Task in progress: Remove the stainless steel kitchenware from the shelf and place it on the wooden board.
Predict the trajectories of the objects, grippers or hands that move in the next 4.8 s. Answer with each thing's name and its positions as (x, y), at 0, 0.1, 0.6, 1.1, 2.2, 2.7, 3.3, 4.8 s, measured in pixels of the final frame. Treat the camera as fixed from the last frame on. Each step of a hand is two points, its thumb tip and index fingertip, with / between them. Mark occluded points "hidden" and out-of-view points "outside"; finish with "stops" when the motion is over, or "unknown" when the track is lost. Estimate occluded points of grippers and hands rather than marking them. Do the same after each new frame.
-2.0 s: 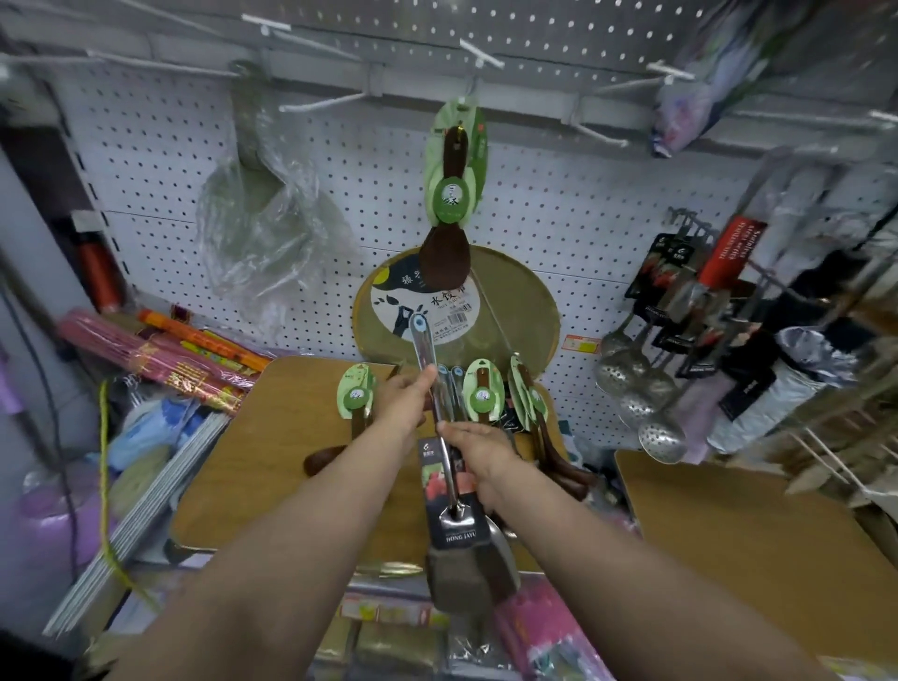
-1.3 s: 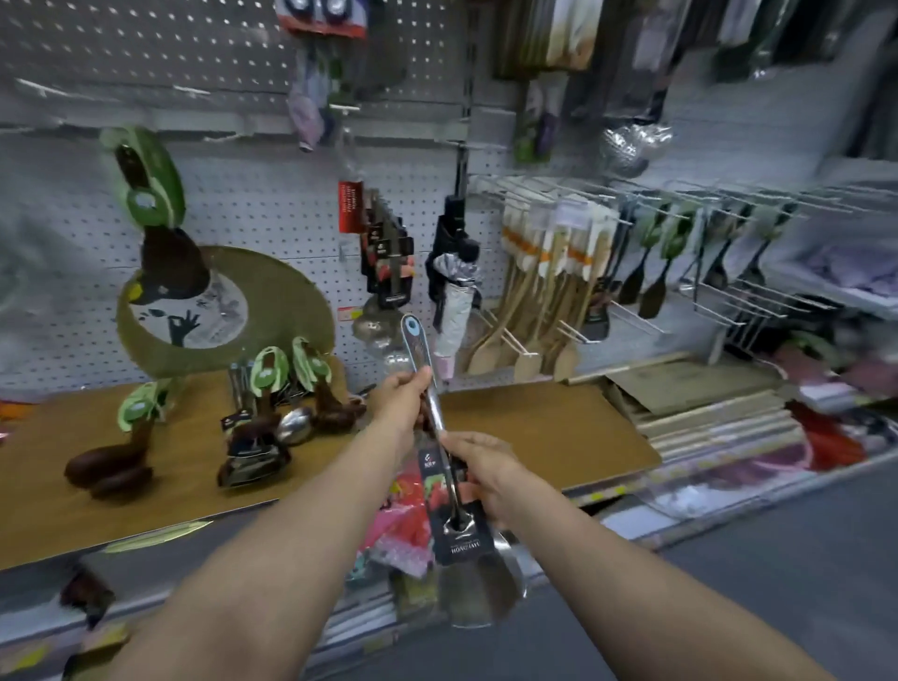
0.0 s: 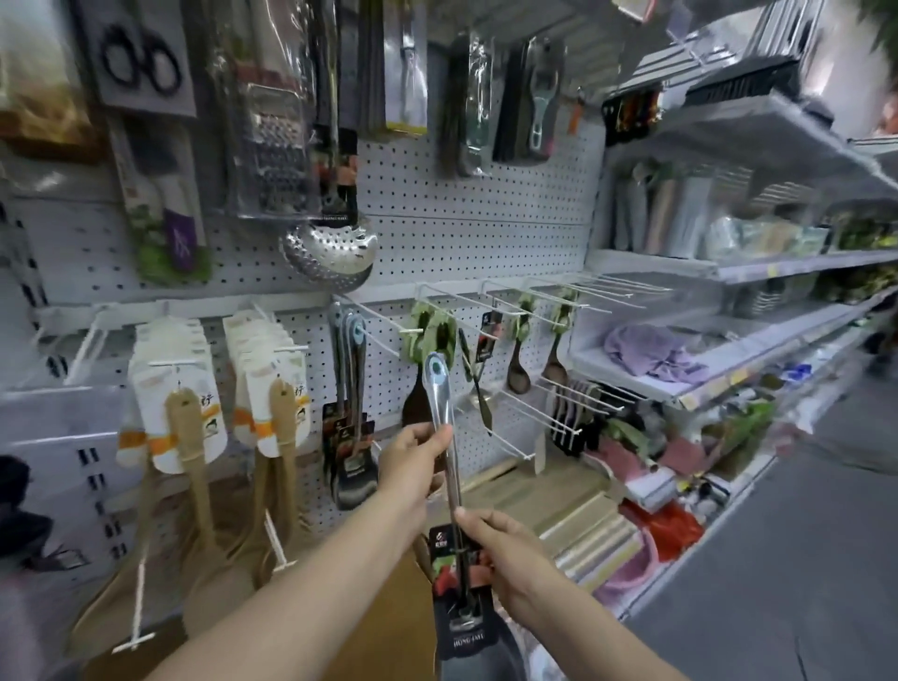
steel spatula with blue-tipped handle: (459, 548) (453, 534) (432, 515) (395, 471) (365, 425) (355, 414) stops
left hand: (448, 426)/(445, 426) (437, 422)/(432, 421) (421, 412)/(414, 412) (389, 391)/(386, 392) (365, 381)/(358, 375) (328, 496)/(324, 505) outside outside
right hand: (450, 520)/(454, 529) (444, 510)/(450, 517) (434, 493)/(433, 508) (398, 457)/(394, 468) (391, 409)/(372, 417) (364, 481)/(358, 491) outside outside

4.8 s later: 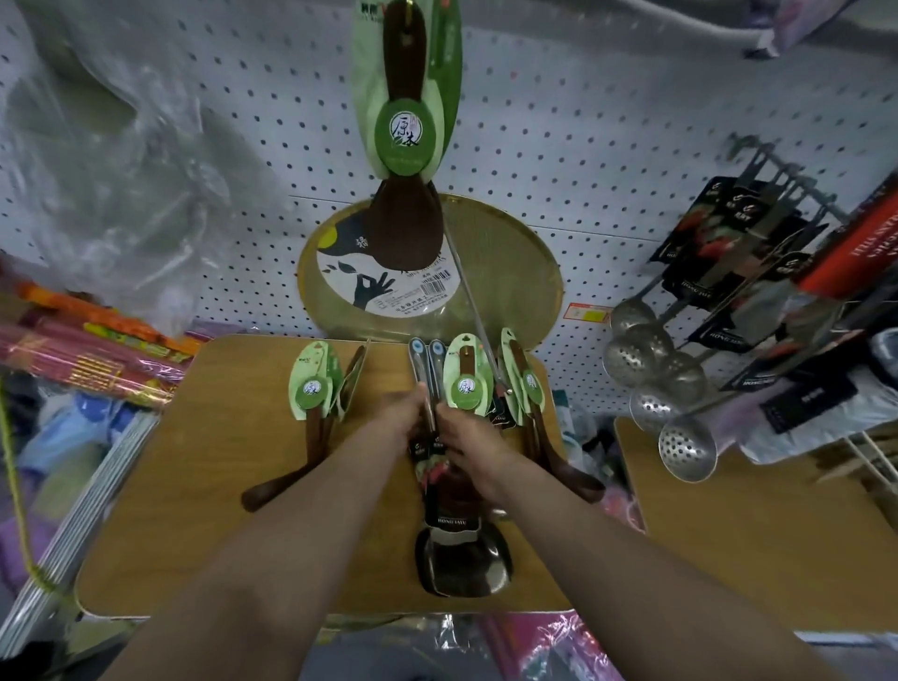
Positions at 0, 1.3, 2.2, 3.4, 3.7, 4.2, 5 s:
steel spatula with blue-tipped handle: (438, 470) (401, 449) outside outside outside outside outside
left hand: (427, 384)/(434, 402) (403, 338)/(402, 344) (753, 577)/(747, 588) outside outside outside outside
right hand: (439, 407)/(426, 418) (395, 419)/(396, 423) outside outside outside outside outside

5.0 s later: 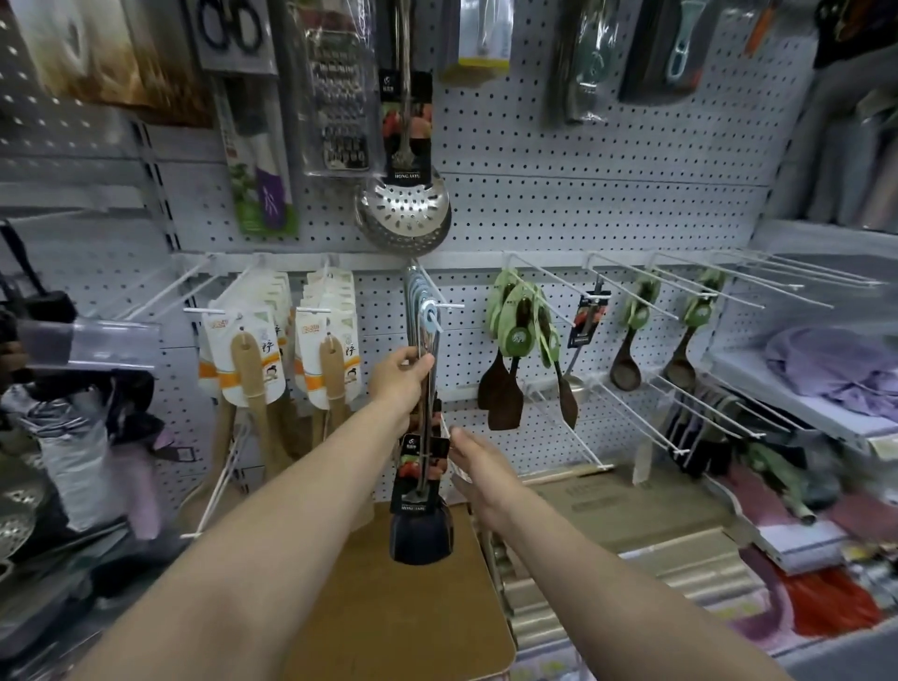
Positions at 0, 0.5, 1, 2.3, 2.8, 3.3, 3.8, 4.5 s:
steel spatula with blue-tipped handle: (424, 442) (419, 423) (422, 399) stops
left hand: (430, 356)/(427, 353) (428, 352)/(422, 348) (387, 407)/(386, 414) outside outside outside outside outside
right hand: (449, 435)/(442, 433) (464, 435)/(455, 435) (445, 439)/(439, 440) outside outside outside outside outside

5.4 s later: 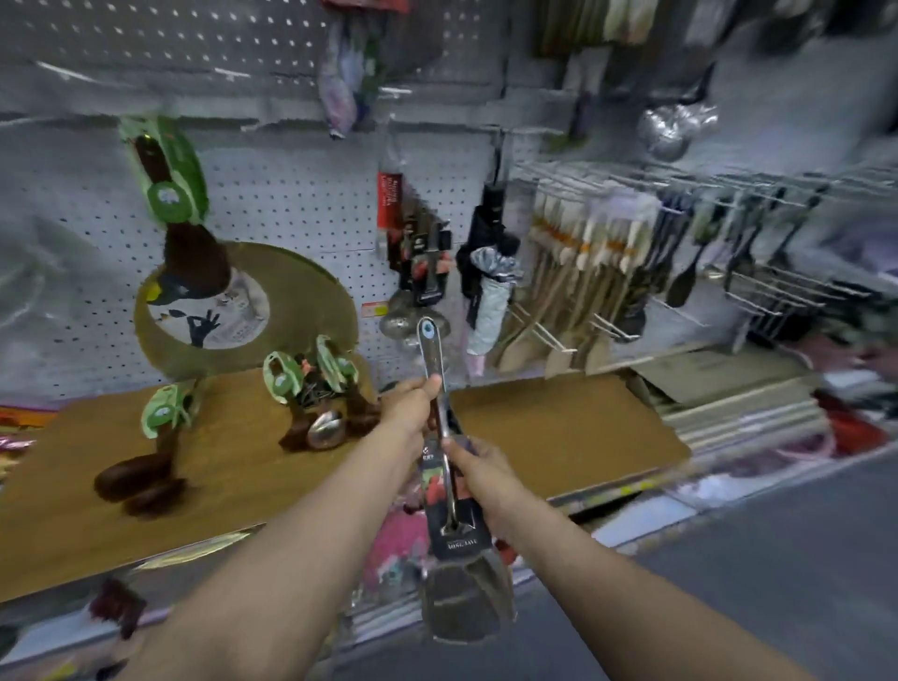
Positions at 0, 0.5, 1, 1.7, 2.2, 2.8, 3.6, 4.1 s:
steel spatula with blue-tipped handle: (448, 484) (669, 477) (730, 381) (780, 320) (743, 314) (707, 315) (699, 298) (693, 289)
left hand: (440, 377)/(435, 387) (680, 373)/(672, 378) (749, 299)/(744, 298) (793, 241)/(787, 241) (749, 242)/(743, 243) (724, 241)/(713, 240) (704, 228)/(697, 228) (691, 223)/(688, 222)
right hand: (436, 441)/(439, 454) (673, 442)/(670, 456) (740, 352)/(728, 367) (799, 293)/(787, 304) (758, 297)/(747, 304) (724, 301)/(709, 309) (718, 278)/(709, 289) (708, 269)/(701, 279)

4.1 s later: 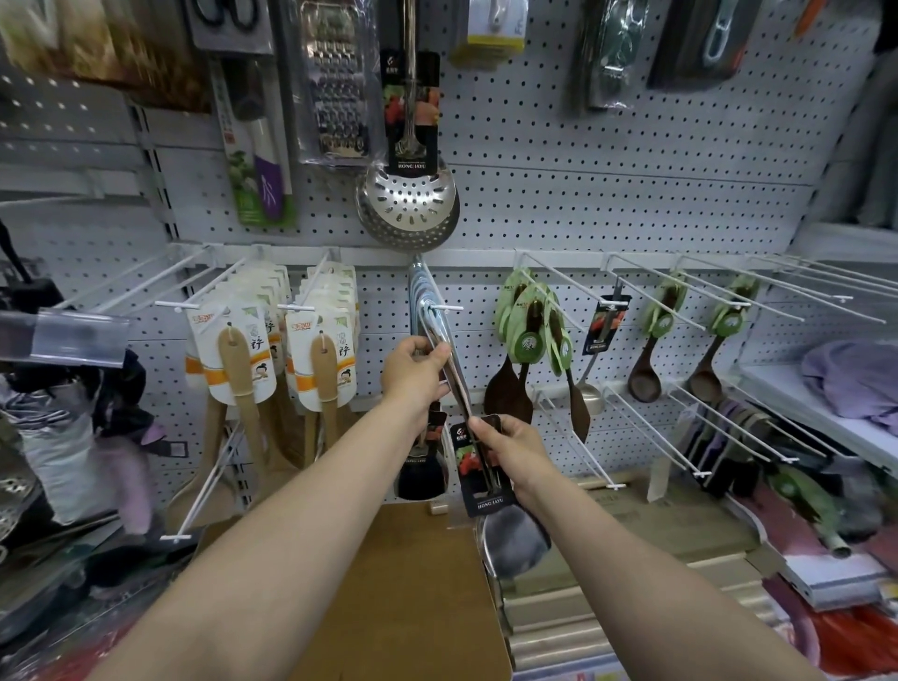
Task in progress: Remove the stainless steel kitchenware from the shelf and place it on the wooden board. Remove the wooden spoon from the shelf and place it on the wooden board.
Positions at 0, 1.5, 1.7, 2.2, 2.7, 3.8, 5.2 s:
steel spatula with blue-tipped handle: (473, 442) (458, 416) stops
left hand: (443, 346)/(436, 344) (387, 432)/(384, 442) (352, 467)/(353, 475) (130, 585)/(141, 579) outside outside outside
right hand: (468, 421)/(470, 432) (425, 447)/(425, 452) (378, 489)/(382, 494) (188, 595)/(229, 587) outside outside outside

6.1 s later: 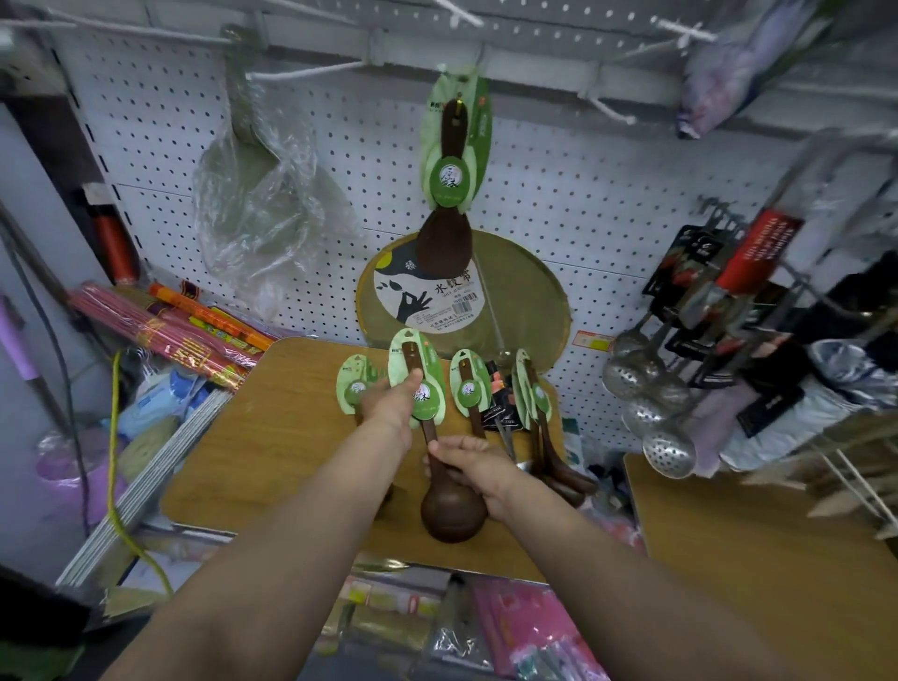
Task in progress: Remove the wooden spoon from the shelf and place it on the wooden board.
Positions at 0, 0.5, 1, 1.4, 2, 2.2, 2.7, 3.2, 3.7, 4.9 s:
dark wooden ladle with green label: (434, 438) (745, 582) outside outside outside outside outside outside outside outside
left hand: (428, 368)/(404, 378) (745, 482)/(733, 477) outside outside outside outside outside outside outside outside
right hand: (427, 450)/(429, 447) (735, 588)/(740, 590) outside outside outside outside outside outside outside outside

